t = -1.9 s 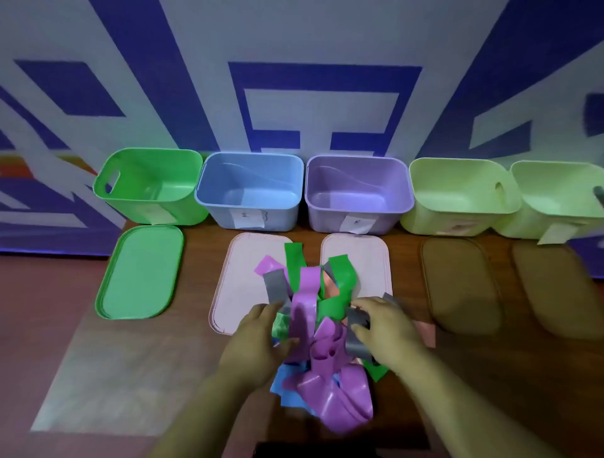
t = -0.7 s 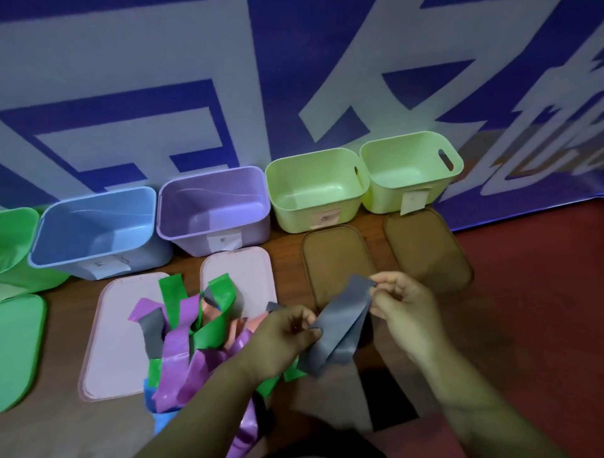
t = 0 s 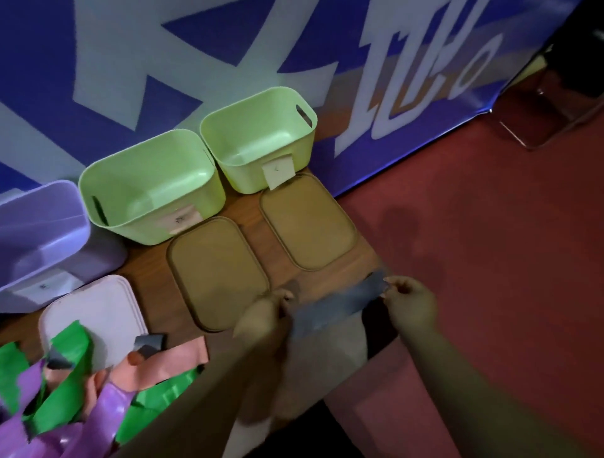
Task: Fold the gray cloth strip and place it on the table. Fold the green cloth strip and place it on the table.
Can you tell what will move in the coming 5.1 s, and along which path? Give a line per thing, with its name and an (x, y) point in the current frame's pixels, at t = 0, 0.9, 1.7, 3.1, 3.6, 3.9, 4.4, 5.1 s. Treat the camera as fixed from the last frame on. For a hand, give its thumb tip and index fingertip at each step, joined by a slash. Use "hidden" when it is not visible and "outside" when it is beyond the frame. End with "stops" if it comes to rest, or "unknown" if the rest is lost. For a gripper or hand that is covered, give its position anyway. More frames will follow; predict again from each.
gray cloth strip: (149, 344) (149, 344) (126, 357) (58, 377) (288, 328) (341, 306) (324, 314) (327, 312)
green cloth strip: (156, 401) (156, 401) (156, 401) (156, 401) (156, 401) (156, 401) (156, 401) (141, 384)
orange cloth strip: (162, 365) (155, 365) (119, 383) (80, 350) stops
left hand: (285, 322)/(294, 301) (137, 385)/(130, 359) (90, 386)/(98, 368) (56, 398)/(48, 374) (231, 353)/(251, 334) (299, 319)/(308, 304) (284, 325)/(282, 300) (100, 435)/(96, 400)
right hand: (388, 291)/(383, 284) (202, 353)/(202, 331) (132, 350)/(123, 334) (61, 305)/(35, 291) (334, 296)/(328, 286) (385, 290)/(378, 282) (361, 292)/(359, 283) (175, 384)/(165, 363)

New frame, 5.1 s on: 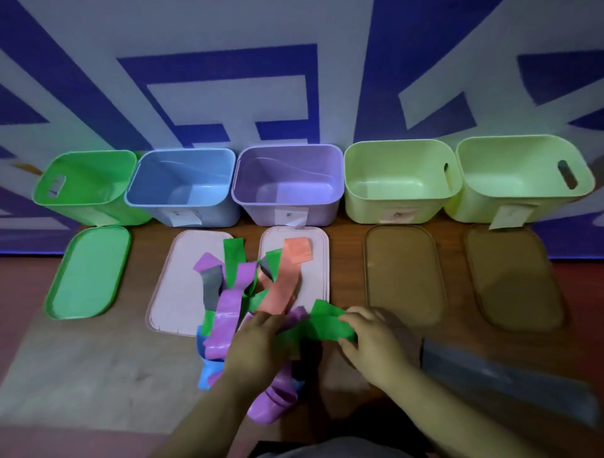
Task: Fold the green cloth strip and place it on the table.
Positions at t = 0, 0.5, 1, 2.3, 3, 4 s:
green cloth strip: (316, 326) (304, 325) (295, 317) (74, 364) (34, 350) (49, 338)
left hand: (288, 344)/(293, 317) (280, 345)/(277, 335) (279, 321)/(287, 322) (54, 371)/(62, 366) (29, 358)/(47, 343) (209, 286)/(212, 272)
right hand: (344, 344)/(342, 322) (329, 332)/(319, 314) (316, 323)/(312, 305) (146, 339)/(134, 339) (112, 338)/(114, 323) (259, 290)/(261, 279)

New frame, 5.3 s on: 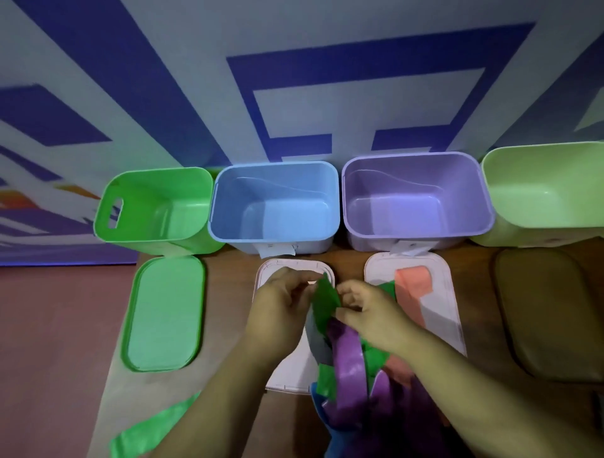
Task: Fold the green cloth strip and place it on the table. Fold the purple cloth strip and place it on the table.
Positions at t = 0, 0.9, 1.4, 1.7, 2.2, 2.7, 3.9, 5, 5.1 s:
green cloth strip: (326, 302) (235, 371) (205, 409) (196, 399) (224, 392) (190, 395) stops
purple cloth strip: (349, 370) (349, 370) (349, 370) (349, 370) (349, 370) (349, 370) (331, 376) (459, 368) (489, 355)
left hand: (311, 286)/(321, 279) (133, 399)/(138, 392) (99, 447)/(100, 445) (88, 435)/(93, 428) (164, 431)/(164, 410) (278, 414)/(277, 388) (302, 413)/(317, 411) (422, 362)/(434, 360) (470, 351)/(479, 348)
right hand: (334, 313)/(331, 298) (218, 400)/(199, 389) (183, 429)/(176, 415) (168, 413)/(167, 397) (231, 414)/(231, 389) (347, 416)/(346, 382) (336, 423)/(336, 358) (511, 394)/(517, 394) (554, 381)/(561, 377)

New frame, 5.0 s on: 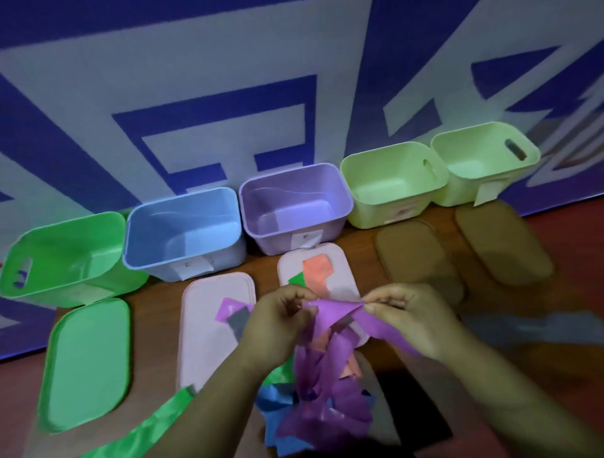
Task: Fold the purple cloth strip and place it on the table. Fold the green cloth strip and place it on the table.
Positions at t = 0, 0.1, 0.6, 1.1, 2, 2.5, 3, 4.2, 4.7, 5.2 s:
purple cloth strip: (347, 314) (367, 300) (394, 250) (386, 260) stops
crumpled purple cloth strip: hidden hidden hidden (340, 347) (322, 375) (323, 348) (363, 319) (394, 247) stops
green cloth strip: (280, 374) (280, 374) (280, 374) (280, 374) (280, 374) (280, 374) (280, 374) (280, 374) (280, 374) (294, 368)
left hand: (310, 311)/(314, 304) (343, 293)/(346, 287) (375, 253)/(373, 246) (318, 331)/(312, 314) (311, 416)/(313, 394) (302, 355)/(303, 354) (339, 295)/(351, 292) (325, 303)/(321, 287) (291, 361)/(284, 341) (275, 380)/(273, 354)
right hand: (368, 311)/(365, 306) (395, 295)/(393, 288) (418, 245)/(412, 234) (362, 333)/(353, 316) (341, 383)/(331, 368) (347, 357)/(342, 345) (394, 309)/(390, 295) (380, 292)/(378, 276) (338, 349)/(330, 327) (305, 372)/(295, 353)

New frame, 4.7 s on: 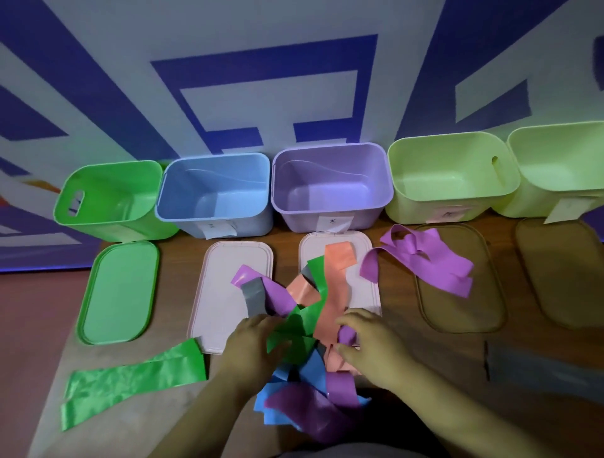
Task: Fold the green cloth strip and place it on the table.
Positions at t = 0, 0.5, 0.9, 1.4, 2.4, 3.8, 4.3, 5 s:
green cloth strip: (293, 345) (288, 349) (272, 353) (180, 346) (123, 381) (135, 374) stops
green cloth strip: (313, 300) (313, 300) (313, 300) (313, 300) (313, 300) (295, 331) (279, 320) (162, 336)
left hand: (288, 345)/(286, 323) (270, 357)/(274, 332) (248, 351)/(243, 349) (137, 335)/(135, 336) (107, 386)/(109, 374) (269, 343)/(265, 333) (240, 334)/(235, 333) (94, 347)/(88, 347)
right hand: (338, 346)/(336, 321) (300, 357)/(295, 337) (288, 357)/(282, 342) (229, 348)/(197, 327) (177, 354)/(173, 339) (303, 308)/(295, 307) (287, 302)/(274, 299) (150, 328)/(139, 328)

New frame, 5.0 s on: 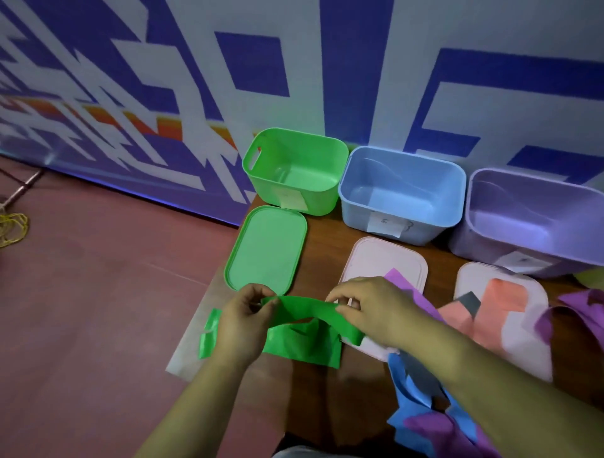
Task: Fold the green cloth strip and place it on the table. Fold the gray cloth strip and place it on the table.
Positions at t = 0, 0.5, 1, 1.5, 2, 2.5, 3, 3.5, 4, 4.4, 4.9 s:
green cloth strip: (310, 310) (283, 330) (258, 331) stops
gray cloth strip: (404, 312) (404, 312) (404, 312) (410, 329) (409, 322) (410, 310) (396, 286) outside outside outside outside
left hand: (275, 301)/(274, 299) (251, 325)/(246, 312) (342, 335)/(342, 318) (393, 315)/(394, 290) (393, 289)/(393, 286) (376, 280)/(379, 273) (346, 265)/(354, 256) (518, 335)/(529, 327) outside outside (495, 377)/(491, 357)
right hand: (337, 304)/(325, 300) (315, 325)/(308, 307) (412, 354)/(412, 335) (422, 359)/(424, 332) (427, 355)/(419, 332) (437, 345)/(432, 325) (446, 304)/(432, 287) outside outside outside (595, 426)/(577, 394)

